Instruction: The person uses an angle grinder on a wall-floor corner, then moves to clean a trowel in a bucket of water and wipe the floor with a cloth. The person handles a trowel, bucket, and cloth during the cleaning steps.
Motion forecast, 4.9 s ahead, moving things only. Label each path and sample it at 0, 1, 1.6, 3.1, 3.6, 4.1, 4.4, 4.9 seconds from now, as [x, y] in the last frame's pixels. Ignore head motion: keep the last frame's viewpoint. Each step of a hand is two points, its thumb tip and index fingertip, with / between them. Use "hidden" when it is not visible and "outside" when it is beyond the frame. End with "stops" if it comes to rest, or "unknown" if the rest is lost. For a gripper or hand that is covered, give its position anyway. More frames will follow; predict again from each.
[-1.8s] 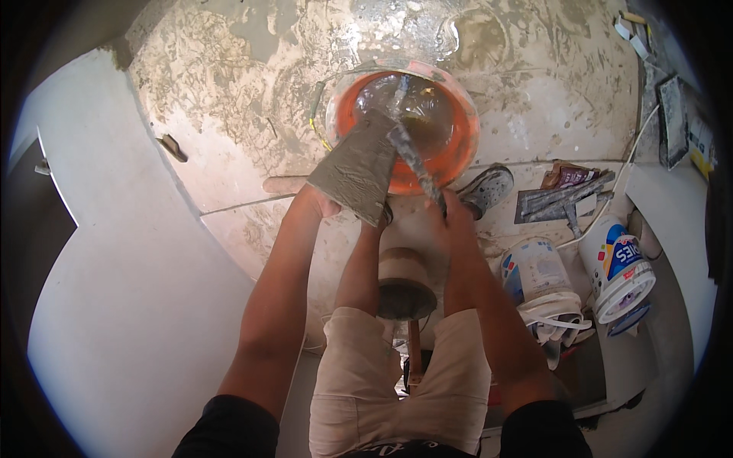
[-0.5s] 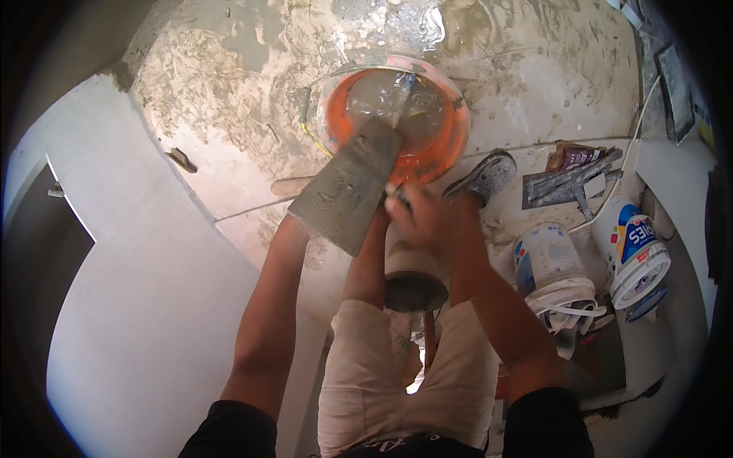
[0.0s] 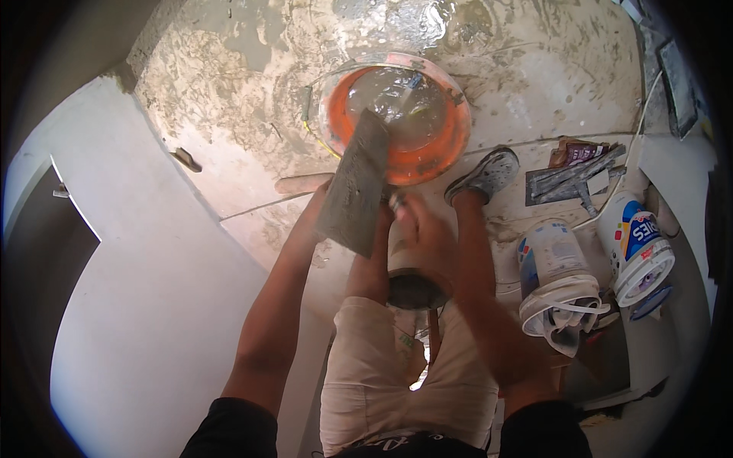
rectangular plastering trowel: [355, 185] [360, 195] [359, 194] [383, 179] [374, 175] [361, 185] [354, 193] [350, 184]
small pointed trowel: [392, 199] [386, 169] [390, 183] [414, 192] [369, 235] [383, 192] [411, 181] [403, 169]
left hand: [350, 186]/[355, 176] [358, 211]/[353, 193] [360, 213]/[359, 194] [372, 180]/[361, 172] [370, 157]/[363, 174] [350, 183]/[344, 196] [345, 189]/[339, 199] [365, 209]/[349, 200]
right hand: [403, 209]/[405, 200] [386, 191]/[388, 181] [393, 186]/[392, 184] [423, 223]/[422, 208] [420, 255]/[404, 228] [428, 211]/[412, 188] [445, 204]/[438, 182] [419, 210]/[412, 189]

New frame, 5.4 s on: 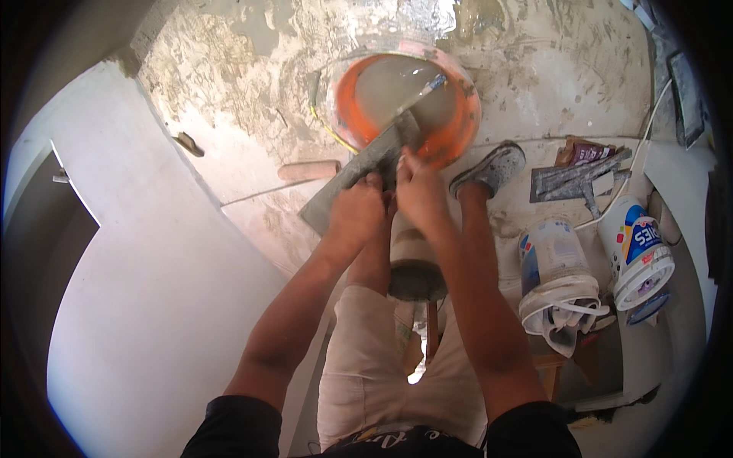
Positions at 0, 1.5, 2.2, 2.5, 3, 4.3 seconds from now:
rectangular plastering trowel: [362, 169] [368, 174] [360, 197] [355, 205] [343, 200] [387, 203]
small pointed trowel: [403, 143] [397, 231] [390, 199] [405, 199] [432, 175] [409, 133]
left hand: [386, 191]/[369, 184] [379, 112]/[359, 141] [384, 153]/[363, 163] [373, 179]/[359, 189] [350, 211]/[350, 199] [366, 233]/[381, 220]
right hand: [394, 172]/[398, 158] [426, 233]/[439, 219] [427, 199]/[436, 186] [438, 193]/[447, 180] [462, 173]/[461, 159] [415, 105]/[420, 117]

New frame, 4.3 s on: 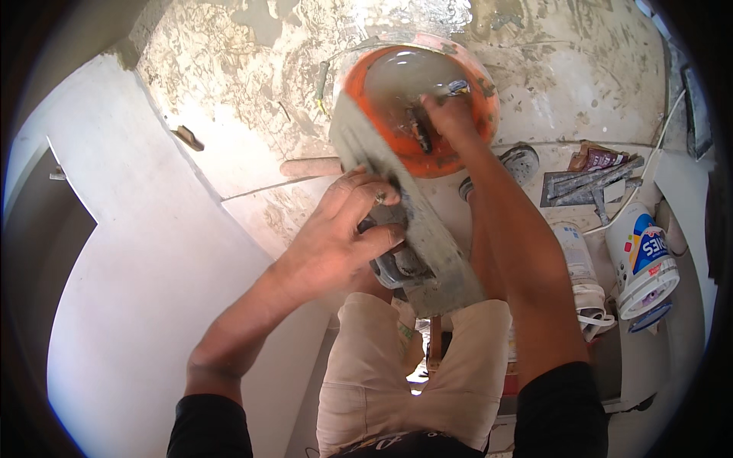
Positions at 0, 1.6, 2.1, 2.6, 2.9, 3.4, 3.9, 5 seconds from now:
rectangular plastering trowel: [401, 212] [359, 164] [371, 146] [380, 142] [392, 145] [386, 164] [368, 166] [371, 153]
blue-handled paintbrush: [451, 90] [409, 146] [437, 121] [438, 132] [412, 209] [452, 117] [448, 121] [462, 125]
left hand: [376, 243]/[393, 231] [381, 149]/[360, 148] [393, 160]/[369, 158] [384, 136]/[366, 143] [383, 119]/[374, 137] [375, 130]/[379, 148] [356, 152]/[369, 147] [343, 147]/[360, 138]
right hand: [428, 101]/[433, 114] [415, 158]/[415, 131] [419, 141]/[413, 114] [424, 166]/[421, 135] [423, 218]/[407, 185] [434, 134]/[432, 108] [412, 148]/[413, 116] [437, 143]/[442, 114]

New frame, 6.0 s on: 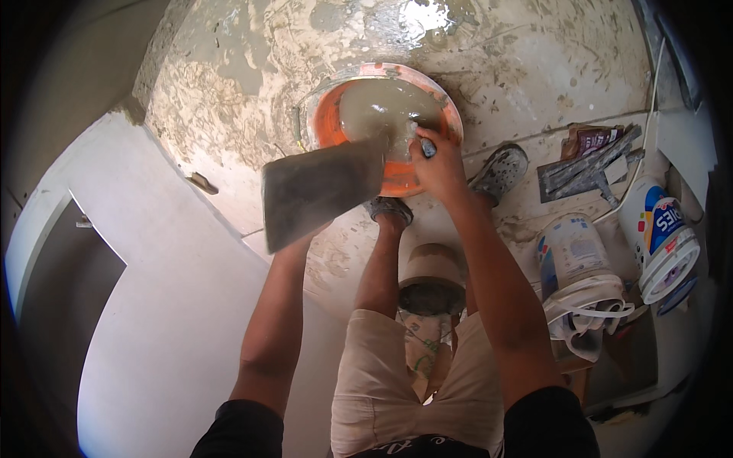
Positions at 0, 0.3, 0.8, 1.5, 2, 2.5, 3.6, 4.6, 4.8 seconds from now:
rectangular plastering trowel: [321, 190] [335, 173] [329, 184] [333, 190] [369, 203] [363, 228] [378, 229] [347, 196] [355, 195]
blue-handled paintbrush: [419, 140] [380, 162] [405, 133] [373, 187] [405, 202] [401, 196] [385, 129] [375, 191] [412, 135]
left hand: [339, 187]/[334, 164] [351, 158]/[346, 138] [338, 170]/[330, 150] [347, 172]/[349, 159] [364, 174]/[367, 166] [370, 200]/[367, 195] [387, 203]/[389, 195] [364, 173]/[369, 159] [368, 179]/[374, 163]
right hand: [411, 137]/[417, 129] [381, 171]/[382, 150] [389, 153]/[388, 130] [372, 203]/[364, 175] [432, 222]/[406, 211] [428, 210]/[408, 211] [378, 136]/[387, 132] [385, 203]/[379, 189] [406, 149]/[401, 136]

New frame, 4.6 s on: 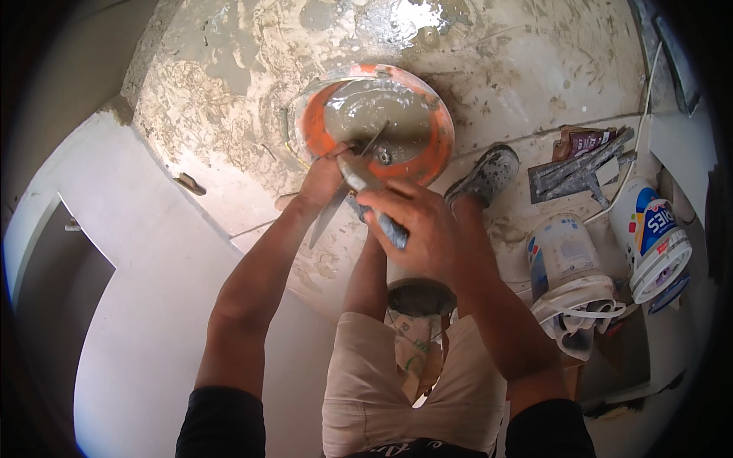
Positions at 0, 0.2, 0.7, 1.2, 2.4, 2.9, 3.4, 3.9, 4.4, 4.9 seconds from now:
rectangular plastering trowel: [338, 197] [346, 196] [362, 163] [342, 163] [337, 118] [359, 102] [348, 106] [327, 93] [342, 76] [367, 90]
blue-handled paintbrush: [368, 195] [403, 137] [351, 229] [397, 125] [415, 144] [425, 160] [428, 154] [369, 145] [348, 121] [339, 98]
orange bucket: [376, 128] [376, 128] [376, 128] [376, 128] [376, 128] [380, 130] [372, 133] [349, 125] [367, 123] [380, 130]
left hand: [355, 173]/[361, 159] [359, 180]/[366, 164] [369, 165]/[372, 156] [356, 159]/[356, 147] [349, 148]/[343, 154] [375, 147]/[364, 143] [343, 132]/[340, 122] [320, 123]/[328, 126] [356, 109]/[348, 110] [376, 159]/[359, 132]
right hand: [377, 207]/[371, 192] [399, 151]/[394, 137] [370, 269]/[348, 241] [394, 135]/[394, 125] [413, 145]/[417, 133] [423, 167]/[421, 150] [422, 163]/[425, 142] [372, 176]/[393, 153] [334, 177]/[355, 152] [374, 195]/[414, 179]

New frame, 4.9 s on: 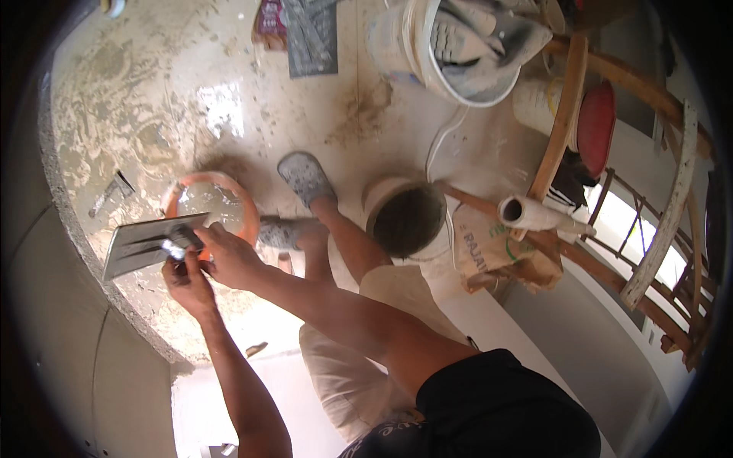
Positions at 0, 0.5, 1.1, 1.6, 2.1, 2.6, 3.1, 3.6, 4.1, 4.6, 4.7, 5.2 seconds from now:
rectangular plastering trowel: [151, 244] [499, 43] [490, 32] [490, 32] [490, 32] [490, 32] [490, 32] [490, 32] hidden hidden hidden hidden
blue-handled paintbrush: [187, 239] [209, 246] stops
paint roller: [285, 263] [285, 263] [285, 263] [285, 263] [285, 263] [276, 266] [352, 88] hidden hidden hidden hidden [360, 77]
metal scraper and long flat tool: [112, 194] [112, 194] [112, 194] [112, 194] [112, 194] [112, 194] [112, 194] [112, 194] [112, 192] [124, 165] [168, 95] [311, 92]
left hand: [190, 248]/[181, 249] [302, 217]/[283, 202] [253, 262]/[252, 269] [334, 249]/[332, 248] [349, 288]/[353, 282] [365, 288]/[367, 282] [325, 287]/[328, 283] [283, 303]/[277, 295] [229, 325]/[213, 320] [226, 320]/[213, 317] [218, 311]/[203, 307] [205, 286]/[194, 282]
right hand: [206, 259]/[203, 229] [483, 65]/[488, 68] [337, 188]/[332, 172] [310, 159]/[311, 150] [305, 248]/[292, 242] [291, 245]/[286, 242] [411, 148]/[410, 120] [202, 210]/[197, 198] [119, 179]/[115, 168] [140, 136]/[140, 124] [196, 86]/[202, 70] [327, 104]/[341, 98]

